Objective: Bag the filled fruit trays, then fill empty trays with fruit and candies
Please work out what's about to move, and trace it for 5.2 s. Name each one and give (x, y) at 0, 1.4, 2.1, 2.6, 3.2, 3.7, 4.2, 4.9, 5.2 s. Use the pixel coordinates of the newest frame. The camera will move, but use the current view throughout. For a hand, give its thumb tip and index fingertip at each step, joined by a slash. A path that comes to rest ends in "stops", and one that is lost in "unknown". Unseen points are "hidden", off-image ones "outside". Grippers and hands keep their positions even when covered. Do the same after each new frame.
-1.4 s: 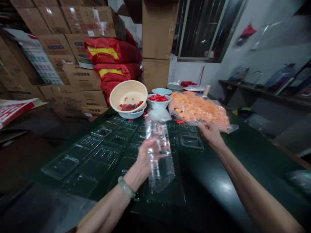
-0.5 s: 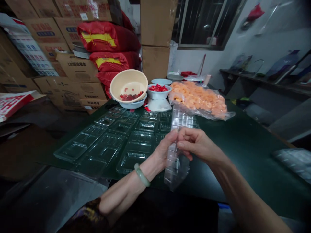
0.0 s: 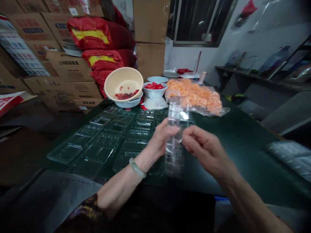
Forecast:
clear plastic tray: (177, 136) (199, 154) (222, 122) (207, 124) stops
clear plastic tray: (175, 137) (198, 154) (191, 130) (183, 128) (253, 142) (232, 158) (232, 168) stops
clear plastic tray: hidden hidden hidden hidden hidden hidden outside outside (262, 135)
left hand: (175, 127)/(176, 122) (198, 133)/(214, 142) (185, 115)/(194, 113) (179, 107)/(188, 110) (250, 127)/(224, 122) (226, 156)/(224, 147) (230, 157)/(229, 150) outside/(310, 159) (236, 136)/(232, 131)
right hand: (187, 136)/(189, 145) (198, 154)/(203, 161) (247, 129)/(251, 134) (217, 121)/(217, 124) (263, 157)/(263, 147) (245, 165)/(246, 164) outside outside (248, 140)/(251, 146)

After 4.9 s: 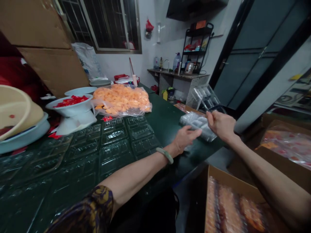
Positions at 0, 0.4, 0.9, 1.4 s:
clear plastic tray: (207, 102) (166, 122) (157, 120) (157, 120)
left hand: (200, 130)/(193, 126) (152, 130)/(150, 126) (140, 139)/(141, 138) (123, 157)/(125, 155)
right hand: (204, 117)/(208, 123) (166, 128)/(170, 130) (186, 126)/(195, 126) (201, 125)/(206, 132)

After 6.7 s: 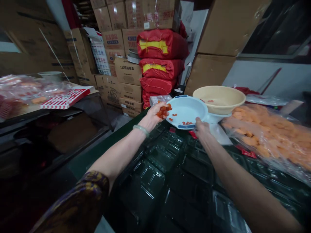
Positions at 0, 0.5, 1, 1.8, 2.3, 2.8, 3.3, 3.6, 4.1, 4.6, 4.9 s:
handful of red candied fruit: (164, 111) (130, 132) (114, 144) (97, 165) (101, 167) (98, 170) (97, 173) (95, 175) (80, 179) (67, 189) (65, 190)
left hand: (169, 106)/(166, 106) (137, 126)/(137, 127) (100, 127)/(100, 131) (101, 151)/(102, 154) (103, 153)/(105, 156) (102, 157)/(103, 159) (100, 160)/(101, 161) (99, 161)/(99, 163) (85, 164)/(86, 166) (70, 173)/(72, 175) (69, 176)/(71, 176)

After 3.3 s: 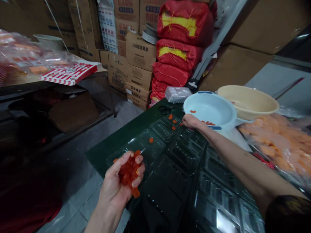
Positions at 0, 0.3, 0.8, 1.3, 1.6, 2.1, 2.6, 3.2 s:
handful of red candied fruit: (129, 172) (129, 173) (112, 177) (98, 188) (97, 189) (93, 196) (89, 203) (81, 211)
left hand: (132, 156)/(131, 157) (131, 157)/(131, 159) (116, 159)/(116, 162) (101, 169)/(102, 171) (99, 172)/(100, 172) (97, 177)/(98, 176) (92, 181)/(93, 181) (87, 188)/(89, 186)
right hand: (181, 123)/(182, 123) (172, 128)/(174, 128) (168, 126)/(170, 129) (152, 135)/(153, 137) (150, 143)/(152, 141) (151, 128)/(151, 135) (139, 131)/(144, 137) (137, 157)/(135, 156)

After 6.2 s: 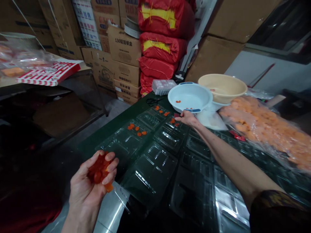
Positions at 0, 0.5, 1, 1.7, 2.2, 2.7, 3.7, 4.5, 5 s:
handful of red candied fruit: (99, 170) (106, 169) (101, 170) (102, 169) (102, 171) (96, 181) (91, 196) (102, 197) (118, 191)
left hand: (102, 159)/(101, 156) (108, 159)/(107, 155) (104, 160)/(103, 157) (106, 160)/(104, 157) (105, 161)/(103, 158) (98, 166)/(98, 164) (92, 181)/(93, 178) (103, 180)/(104, 178) (119, 172)/(120, 171)

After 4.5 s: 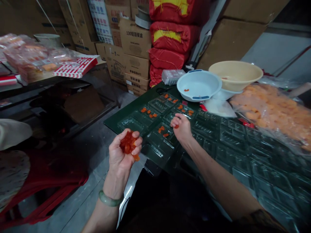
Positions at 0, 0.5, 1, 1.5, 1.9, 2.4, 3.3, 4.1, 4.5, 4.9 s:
handful of red candied fruit: (128, 143) (139, 141) (159, 136) (151, 135) (157, 134) (167, 137) (173, 120) (163, 123) (169, 120) (167, 119)
left hand: (129, 133)/(129, 133) (139, 129)/(139, 130) (158, 125)/(155, 126) (150, 123)/(147, 124) (155, 123)/(153, 124) (180, 131)/(181, 130) (175, 109)/(174, 111) (163, 116)/(164, 116) (169, 113)/(170, 113) (166, 113)/(168, 113)
right hand: (178, 114)/(179, 116) (186, 123)/(183, 124) (168, 128)/(165, 134) (175, 138)/(174, 135) (174, 132)/(172, 127) (178, 127)/(174, 127) (198, 116)/(199, 115) (209, 100)/(207, 101) (218, 99)/(215, 100) (217, 105)/(221, 103)

